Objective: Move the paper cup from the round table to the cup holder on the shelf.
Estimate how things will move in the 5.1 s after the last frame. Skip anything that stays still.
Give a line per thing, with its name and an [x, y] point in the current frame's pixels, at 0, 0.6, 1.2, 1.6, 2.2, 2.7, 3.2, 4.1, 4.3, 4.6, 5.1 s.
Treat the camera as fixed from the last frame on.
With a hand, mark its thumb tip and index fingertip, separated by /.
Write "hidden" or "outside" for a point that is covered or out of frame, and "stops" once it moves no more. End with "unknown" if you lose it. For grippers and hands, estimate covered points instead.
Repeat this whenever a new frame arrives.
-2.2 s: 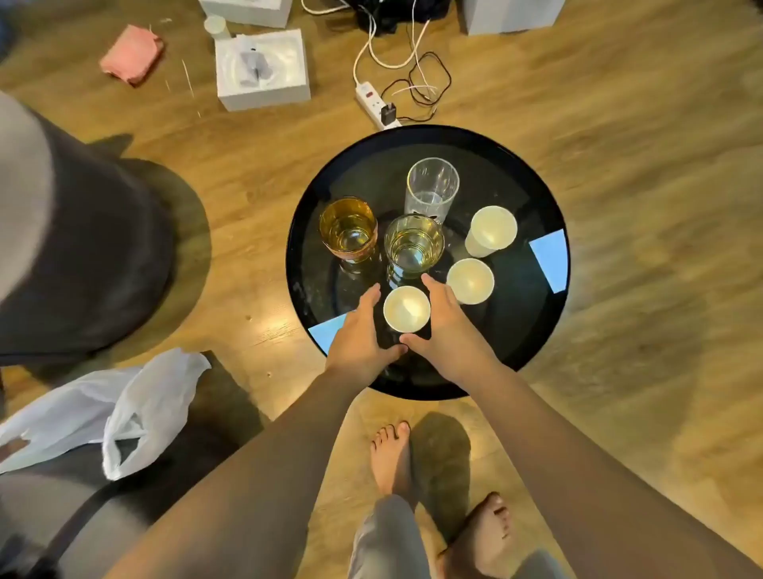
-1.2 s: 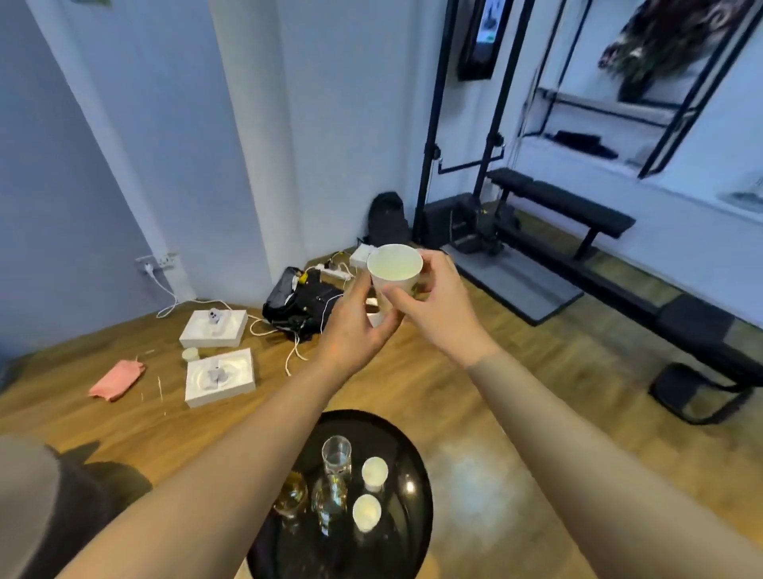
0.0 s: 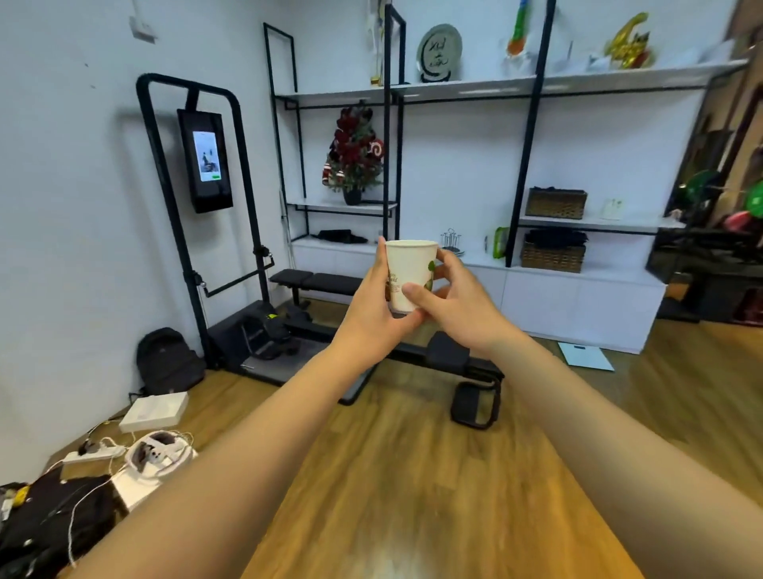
white paper cup with green print: [410, 273] [547, 241] [544, 217] [554, 208] [555, 199] [536, 188] [518, 187] [472, 197] [463, 204] [455, 217] [449, 230]
left hand: [432, 302]/[391, 235] [555, 265]/[524, 216] [543, 213]/[539, 211] [556, 204]/[548, 206] [554, 195]/[545, 199] [534, 188]/[526, 190] [514, 187]/[508, 191] [466, 202]/[466, 198] [459, 210]/[458, 206] [453, 223]/[452, 220] [449, 233]/[448, 234]
right hand: [403, 283]/[422, 248] [539, 249]/[551, 231] [539, 221]/[548, 210] [550, 217]/[554, 209] [552, 210]/[554, 205] [533, 196]/[534, 195] [516, 194]/[516, 193] [471, 203]/[471, 199] [463, 209]/[462, 205] [455, 222]/[453, 219] [450, 234]/[448, 233]

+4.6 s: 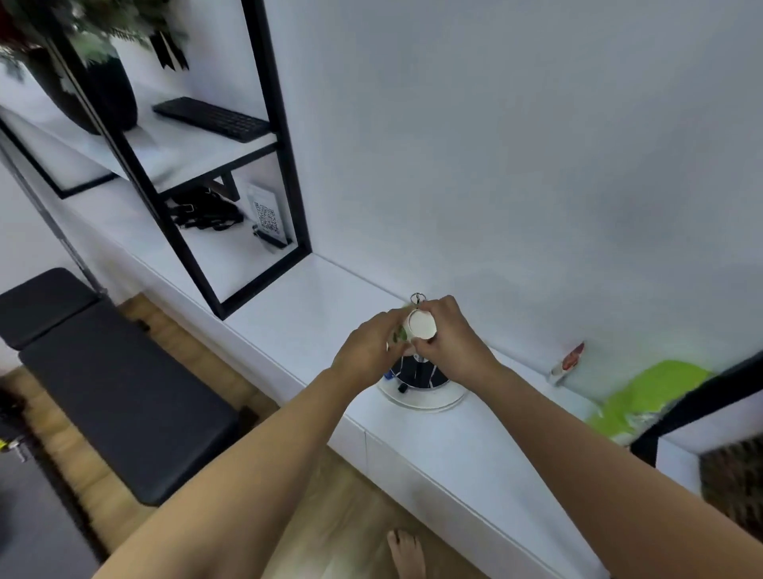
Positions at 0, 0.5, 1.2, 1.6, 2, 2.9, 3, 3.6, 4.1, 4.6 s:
white paper cup with green print: [415, 327] [404, 334] [403, 343] [404, 352] [404, 352] hidden hidden hidden hidden hidden
left hand: [406, 341]/[410, 310] [402, 338]/[402, 331] [395, 328]/[394, 323] [383, 186]/[358, 145] [291, 72]/outside unknown
right hand: [416, 342]/[419, 308] [406, 345]/[406, 324] [402, 337]/[404, 317] [376, 220]/[392, 165] [309, 114]/[339, 9] unknown

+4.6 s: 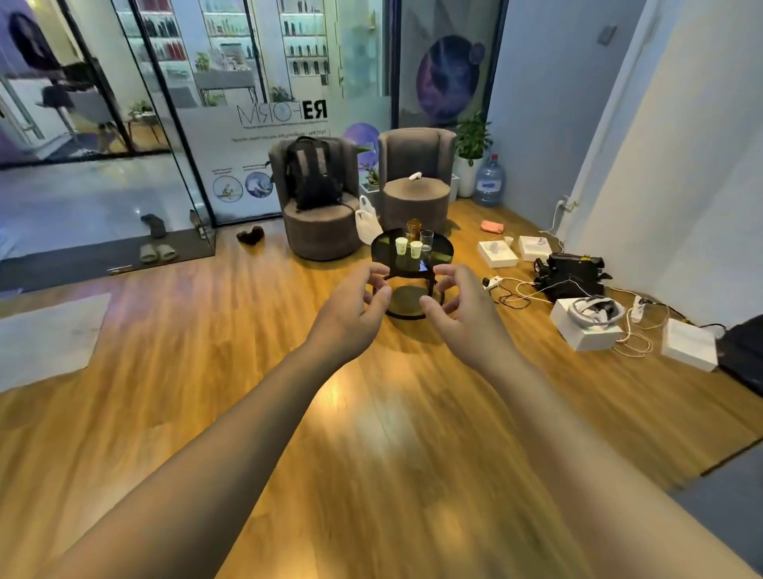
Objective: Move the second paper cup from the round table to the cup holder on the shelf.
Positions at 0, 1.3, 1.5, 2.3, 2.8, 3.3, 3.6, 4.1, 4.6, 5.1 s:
white paper cup with green print: [416, 249] [416, 249] [416, 249] [416, 249] [417, 250] [434, 204] [460, 155] [513, 98] [547, 90] [566, 101]
left hand: [390, 284]/[389, 268] [407, 195]/[405, 187] [411, 201]/[408, 194] [413, 246]/[408, 242] [418, 253]/[414, 247] [436, 203]/[432, 202] [462, 162]/[456, 151] [510, 114]/[509, 96] [541, 107]/[548, 83] [558, 114]/[575, 87]
right hand: [422, 293]/[435, 265] [422, 182]/[428, 174] [424, 188]/[429, 183] [417, 233]/[422, 228] [415, 247]/[421, 240] [429, 199]/[440, 197] [454, 149]/[468, 146] [502, 96]/[517, 93] [536, 84]/[556, 80] [554, 94]/[579, 92]

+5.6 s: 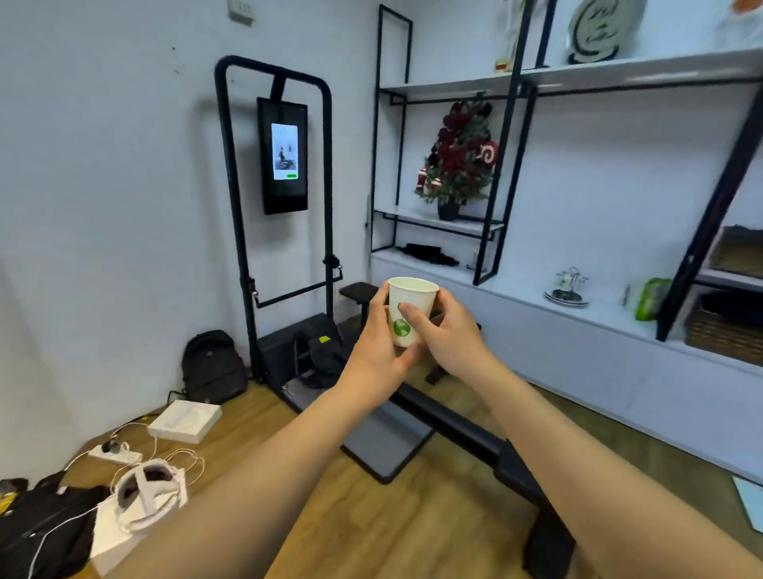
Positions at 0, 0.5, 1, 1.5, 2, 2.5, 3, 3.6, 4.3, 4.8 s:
white paper cup with green print: [410, 309] outside outside outside outside [741, 256] [666, 247] [620, 250] [594, 265] [588, 275]
left hand: [427, 339]/[394, 280] [755, 359]/[717, 294] outside outside outside/[758, 253] [720, 277]/[706, 257] [653, 269]/[645, 255] [616, 264]/[611, 259] [591, 275]/[588, 270] [586, 282]/[583, 280]
right hand: [401, 305]/[411, 290] [736, 329]/[737, 314] outside outside outside [714, 269]/[720, 270] [656, 254]/[653, 259] [614, 259]/[611, 260] [594, 272]/[589, 274] [589, 279]/[585, 281]

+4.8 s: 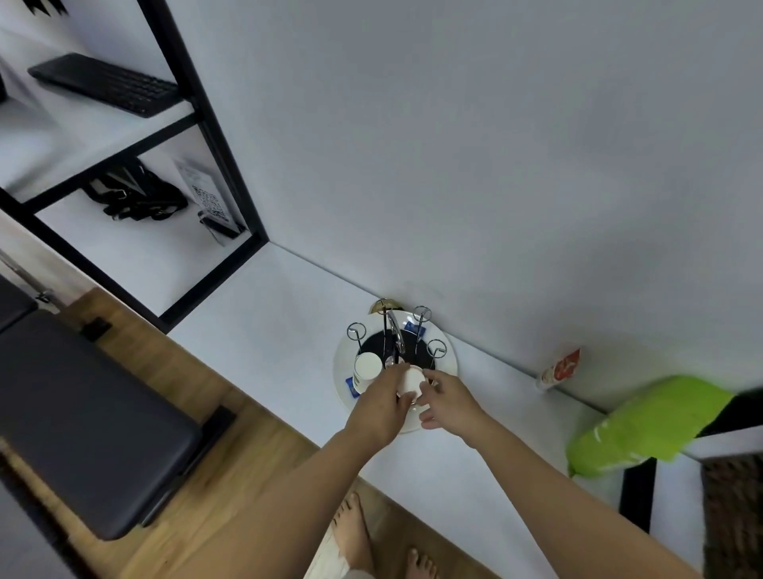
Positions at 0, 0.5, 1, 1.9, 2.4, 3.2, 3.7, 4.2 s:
white paper cup with green print: [412, 383] [408, 379] [411, 382] [443, 458] [443, 458] hidden hidden hidden
left hand: [412, 394]/[409, 367] [409, 393]/[404, 356] [414, 394]/[405, 358] [408, 128]/[353, 21] [364, 130]/[303, 38] unknown
right hand: [424, 382]/[416, 371] [423, 381]/[413, 378] [426, 383]/[420, 376] [452, 145]/[488, 47] [427, 145]/[448, 36] unknown

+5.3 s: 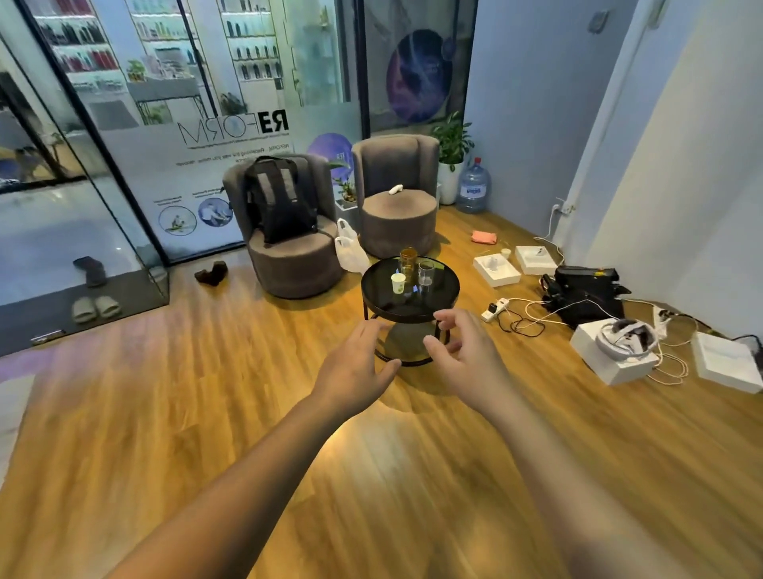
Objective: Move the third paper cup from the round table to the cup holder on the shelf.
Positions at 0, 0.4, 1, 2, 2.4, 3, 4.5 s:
white paper cup with green print: [398, 283] [398, 283] [398, 283] [398, 283] [400, 278] [417, 197] [544, 120]
left hand: [402, 355]/[392, 318] [402, 266]/[396, 245] [390, 245]/[384, 234] [396, 285]/[393, 277] [400, 281]/[398, 278] [421, 205]/[418, 197] [537, 142]/[549, 122]
right hand: [427, 335]/[434, 311] [418, 254]/[424, 243] [404, 229]/[408, 223] [396, 279]/[407, 271] [397, 277]/[403, 270] [411, 193]/[421, 193] [527, 116]/[554, 111]

